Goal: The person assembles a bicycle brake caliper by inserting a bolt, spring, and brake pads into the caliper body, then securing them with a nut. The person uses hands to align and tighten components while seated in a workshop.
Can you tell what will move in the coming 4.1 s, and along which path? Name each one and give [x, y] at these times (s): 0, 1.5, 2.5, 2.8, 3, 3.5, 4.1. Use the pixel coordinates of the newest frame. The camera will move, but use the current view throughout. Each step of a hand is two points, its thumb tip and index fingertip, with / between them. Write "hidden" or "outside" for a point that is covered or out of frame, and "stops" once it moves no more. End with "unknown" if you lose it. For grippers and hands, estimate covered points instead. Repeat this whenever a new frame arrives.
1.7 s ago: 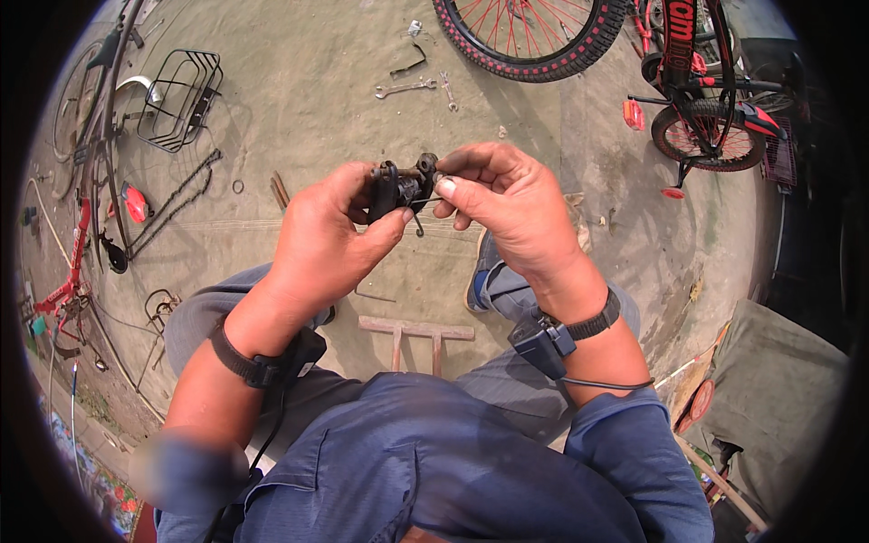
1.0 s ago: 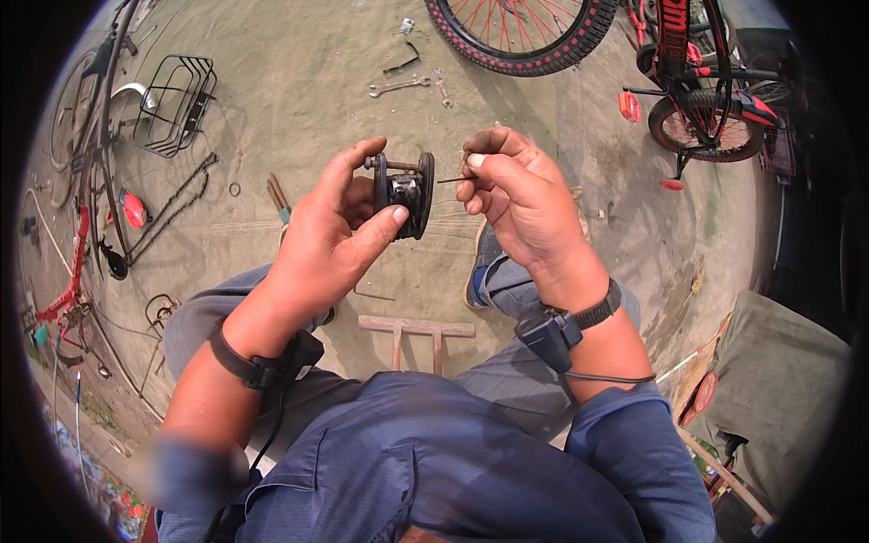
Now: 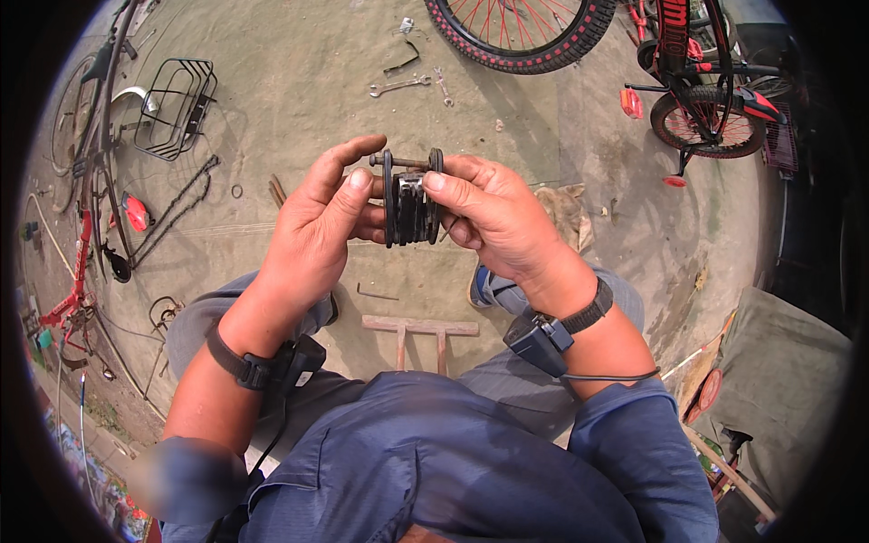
black folding bicycle multi-tool: [411, 202] [387, 201] [378, 198] stops
thin hex key with looped end: hidden [440, 200] [433, 182] [430, 173] [433, 165] [447, 149] [442, 131]
left hand: [367, 177]/[375, 146] [337, 160]/[353, 158] stops
right hand: [429, 176]/[411, 186] [465, 177]/[428, 156] [462, 173]/[437, 161] [467, 163]/[442, 155] [471, 160]/[448, 149] [486, 152]/[465, 140] [485, 157]/[460, 129]

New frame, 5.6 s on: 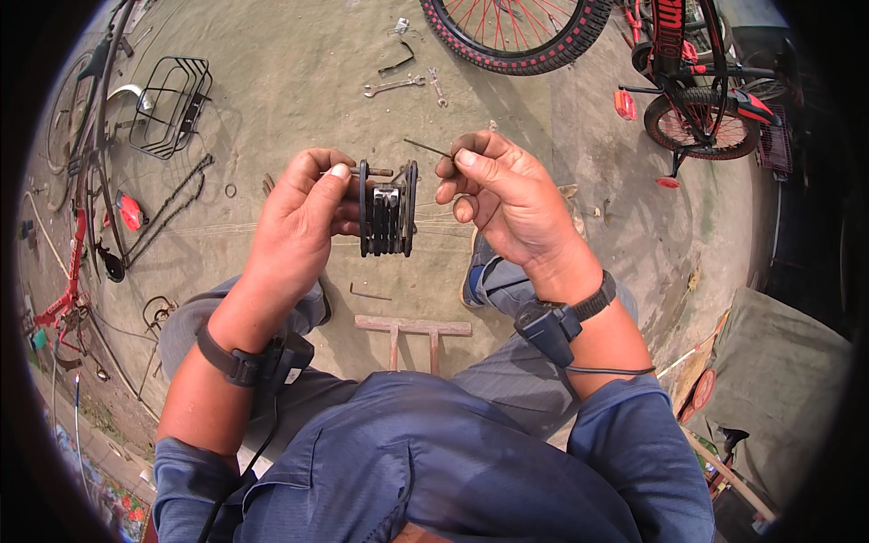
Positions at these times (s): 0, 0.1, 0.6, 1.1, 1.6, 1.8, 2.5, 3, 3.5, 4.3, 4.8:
thin hex key with looped end: [430, 149] [434, 146] [415, 167] [400, 188] [400, 191] [399, 190] [396, 190] [395, 189] [402, 179] [414, 163] [438, 135]
left hand: [341, 165]/[354, 165] [341, 166]/[355, 167] [352, 170]/[363, 171] [362, 179]/[362, 182] [361, 180]/[360, 181] [359, 178]/[358, 181] [358, 176]/[359, 179] [357, 175]/[358, 176] [360, 178]/[361, 181] [352, 172]/[362, 176] [344, 167]/[357, 171]
right hand: [467, 152]/[454, 149] [469, 151]/[457, 149] [436, 167]/[436, 168] [419, 190]/[421, 180] [418, 195]/[414, 186] [418, 199]/[412, 187] [411, 195]/[410, 186] [407, 197]/[408, 183] [398, 200]/[402, 188] [428, 155]/[416, 162] [459, 151]/[440, 143]

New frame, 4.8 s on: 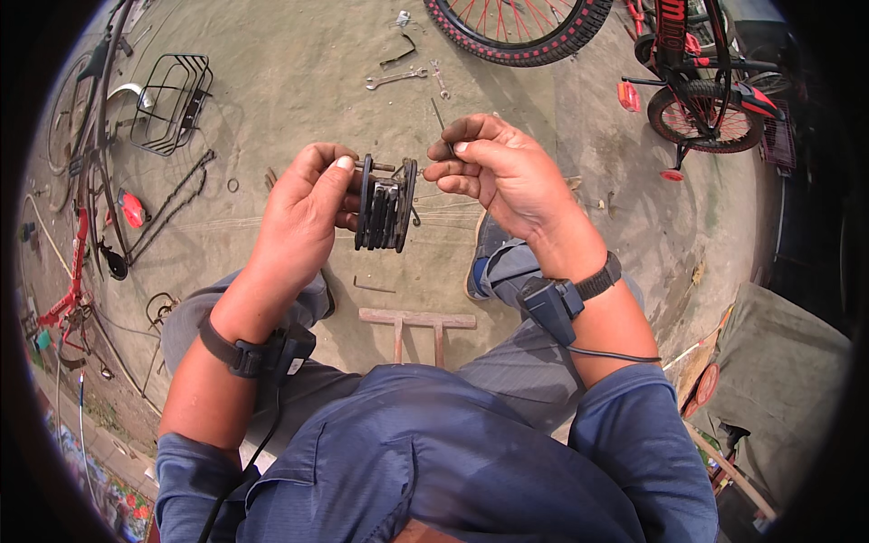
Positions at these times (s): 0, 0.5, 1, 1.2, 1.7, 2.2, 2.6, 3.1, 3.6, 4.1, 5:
thin hex key with looped end: [441, 125] [444, 136] [448, 161] [438, 150] [414, 167] [409, 184] [408, 190] [408, 193] [406, 195] [402, 195] [399, 188]
left hand: [347, 157]/[360, 161] [344, 154]/[358, 159] [345, 155]/[359, 158] [349, 158]/[362, 162] [356, 162]/[368, 169] [360, 167]/[366, 170] [363, 169]/[366, 172] unknown
right hand: [462, 140]/[443, 133] [457, 139]/[437, 128] [465, 130]/[445, 126] [470, 123]/[450, 115] [437, 151]/[422, 139] [429, 174]/[410, 163] [424, 184]/[406, 170] [428, 188]/[408, 177] [423, 191]/[405, 178] [412, 194]/[401, 181] [408, 164]/[408, 160]

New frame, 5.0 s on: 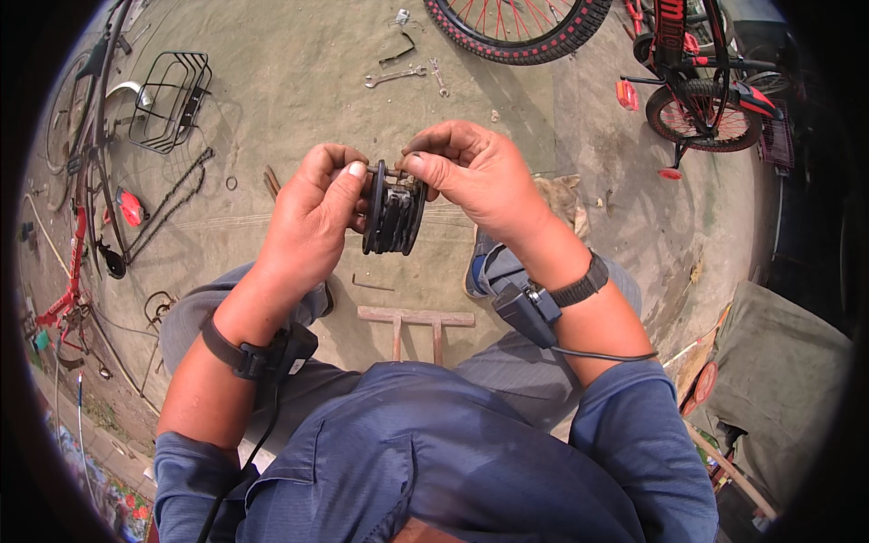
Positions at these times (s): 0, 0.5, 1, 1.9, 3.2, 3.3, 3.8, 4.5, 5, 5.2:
black folding bicycle multi-tool: [394, 212] [386, 199] [415, 202] [422, 213] [418, 207] [418, 206] [409, 213] [425, 195] [413, 202] [402, 211]
left hand: [360, 165]/[366, 168] [342, 150]/[358, 154] [363, 162]/[378, 168] [376, 174]/[385, 175] [421, 243]/[426, 193] [421, 243]/[426, 191] [406, 176]/[425, 190] [414, 258]/[421, 165] [415, 179]/[424, 185] [434, 189]/[421, 195]
right hand: [409, 160]/[408, 157] [408, 162]/[399, 170] [423, 154]/[410, 147] [416, 164]/[411, 162] [419, 152]/[415, 158] [419, 150]/[419, 157] [410, 161]/[408, 162] [447, 122]/[447, 128] [433, 135]/[434, 145] [420, 147]/[422, 156]

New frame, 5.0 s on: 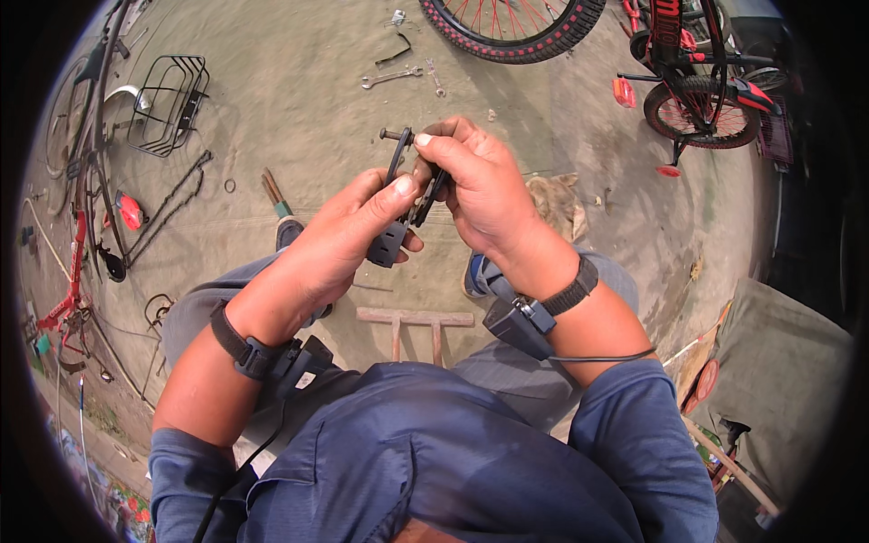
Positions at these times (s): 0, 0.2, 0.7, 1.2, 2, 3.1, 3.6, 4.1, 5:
black folding bicycle multi-tool: [407, 202] [396, 211] [417, 195] [422, 190] [411, 193] [393, 180] [390, 175] [385, 175] [399, 190]
left hand: [408, 179]/[418, 185] [427, 189]/[416, 195] [429, 265]/[418, 170] [418, 258]/[413, 171] [416, 214]/[413, 189] [399, 209]/[387, 166] [396, 203]/[385, 165] [394, 203]/[382, 168] [401, 218]/[397, 180]
right hand: [426, 135]/[428, 145] [413, 147]/[416, 156] [441, 122]/[437, 127] [449, 114]/[446, 120] [448, 118]/[429, 134] [453, 143]/[433, 141] [460, 143]/[437, 126] [460, 129]/[440, 119] [464, 128]/[444, 117]

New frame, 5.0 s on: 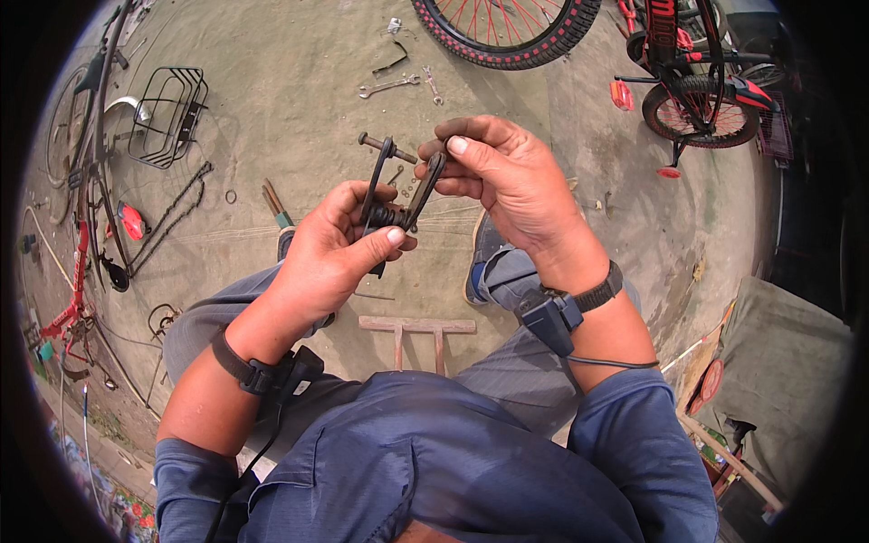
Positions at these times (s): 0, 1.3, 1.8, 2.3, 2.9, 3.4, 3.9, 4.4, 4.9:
left hand: [398, 231]/[393, 193] [395, 226]/[387, 192] [394, 223]/[384, 189] [393, 225]/[383, 193] [392, 225]/[380, 191] [391, 224]/[379, 191] [392, 224]/[380, 192] [393, 225]/[381, 192] [392, 229]/[358, 151]
right hand: [457, 141]/[437, 129] [426, 158]/[413, 136] [418, 161]/[405, 139] [418, 169]/[400, 131] [418, 169]/[408, 145] [416, 167]/[411, 147] [419, 174]/[415, 151] [413, 172]/[416, 153] [411, 164]/[411, 147]

